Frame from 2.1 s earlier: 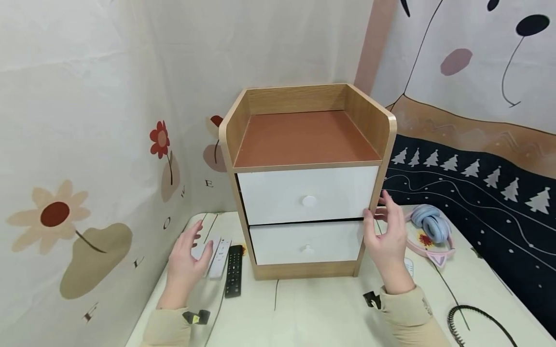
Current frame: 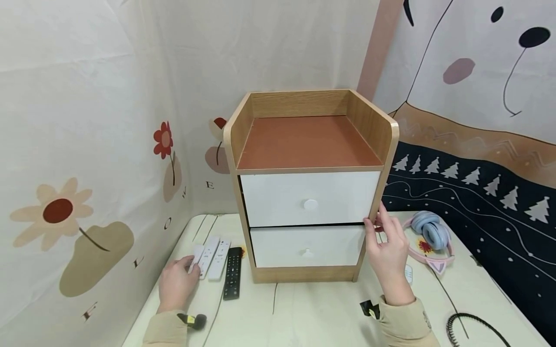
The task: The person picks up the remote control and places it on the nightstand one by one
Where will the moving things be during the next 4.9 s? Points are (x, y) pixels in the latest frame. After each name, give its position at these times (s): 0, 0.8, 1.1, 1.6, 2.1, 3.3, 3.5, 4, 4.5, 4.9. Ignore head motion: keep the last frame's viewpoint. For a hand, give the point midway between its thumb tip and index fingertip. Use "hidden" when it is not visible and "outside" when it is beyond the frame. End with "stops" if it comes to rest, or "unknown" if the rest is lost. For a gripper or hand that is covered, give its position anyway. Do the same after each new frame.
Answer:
white remote control: (195, 260) (199, 248) (202, 229) (198, 193) (232, 159) (308, 147) (313, 145) (326, 141) (332, 137) (333, 136)
left hand: (184, 263) (190, 253) (193, 236) (191, 198) (223, 168) (297, 156) (303, 154) (314, 153) (320, 150) (322, 149)

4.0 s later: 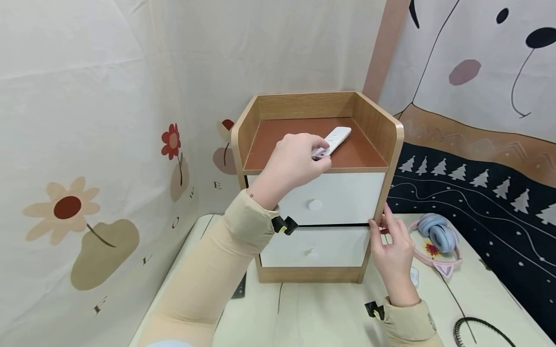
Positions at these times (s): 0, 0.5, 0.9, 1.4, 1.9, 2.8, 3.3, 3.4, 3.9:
left hand: (318, 154) (325, 151) (327, 150) (321, 150) (284, 157) (213, 208) (213, 229) (212, 232) (209, 244)

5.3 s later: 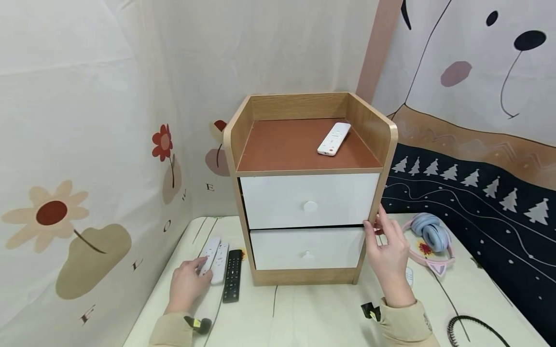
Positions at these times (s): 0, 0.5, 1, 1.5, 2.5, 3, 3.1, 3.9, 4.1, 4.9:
white remote control: (208, 256) (208, 256) (208, 251) (212, 212) (226, 138) (281, 158) (285, 158) (304, 150) (308, 149) (317, 145)
left hand: (198, 265) (198, 266) (198, 257) (200, 227) (213, 164) (267, 175) (271, 176) (296, 165) (301, 164) (310, 161)

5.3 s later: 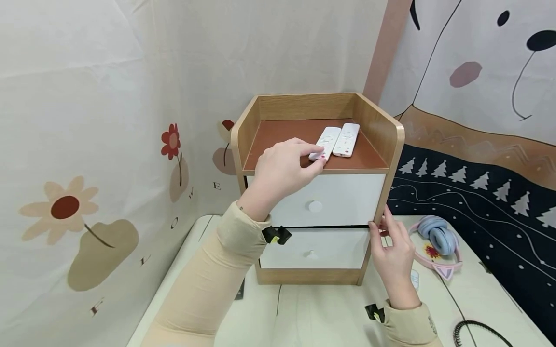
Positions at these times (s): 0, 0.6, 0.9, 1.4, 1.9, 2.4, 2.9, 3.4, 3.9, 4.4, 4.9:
left hand: (316, 156) (307, 155) (285, 163) (234, 196) (216, 221) (219, 240) (217, 257) (215, 263) (211, 267) (211, 270) (216, 259)

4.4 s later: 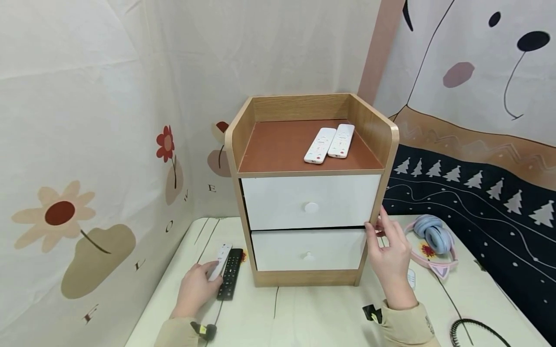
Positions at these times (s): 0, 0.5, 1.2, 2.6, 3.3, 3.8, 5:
white remote control: (220, 262) (223, 251) (223, 218) (269, 158) (293, 150) (296, 148) (301, 144)
left hand: (210, 271) (215, 260) (217, 232) (254, 183) (281, 168) (287, 160) (296, 152)

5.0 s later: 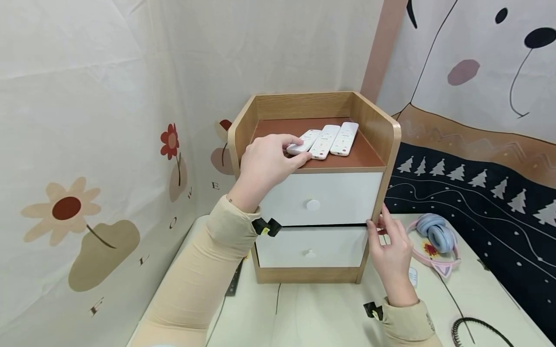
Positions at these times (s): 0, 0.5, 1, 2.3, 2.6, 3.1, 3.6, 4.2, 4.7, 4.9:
black remote control: (235, 280) (235, 280) (235, 280) (235, 280) (235, 280) (235, 280) (235, 280) (235, 269) stops
left hand: (298, 150) (294, 150) (267, 173) (225, 225) (225, 236) (226, 245) (225, 255) (227, 270) stops

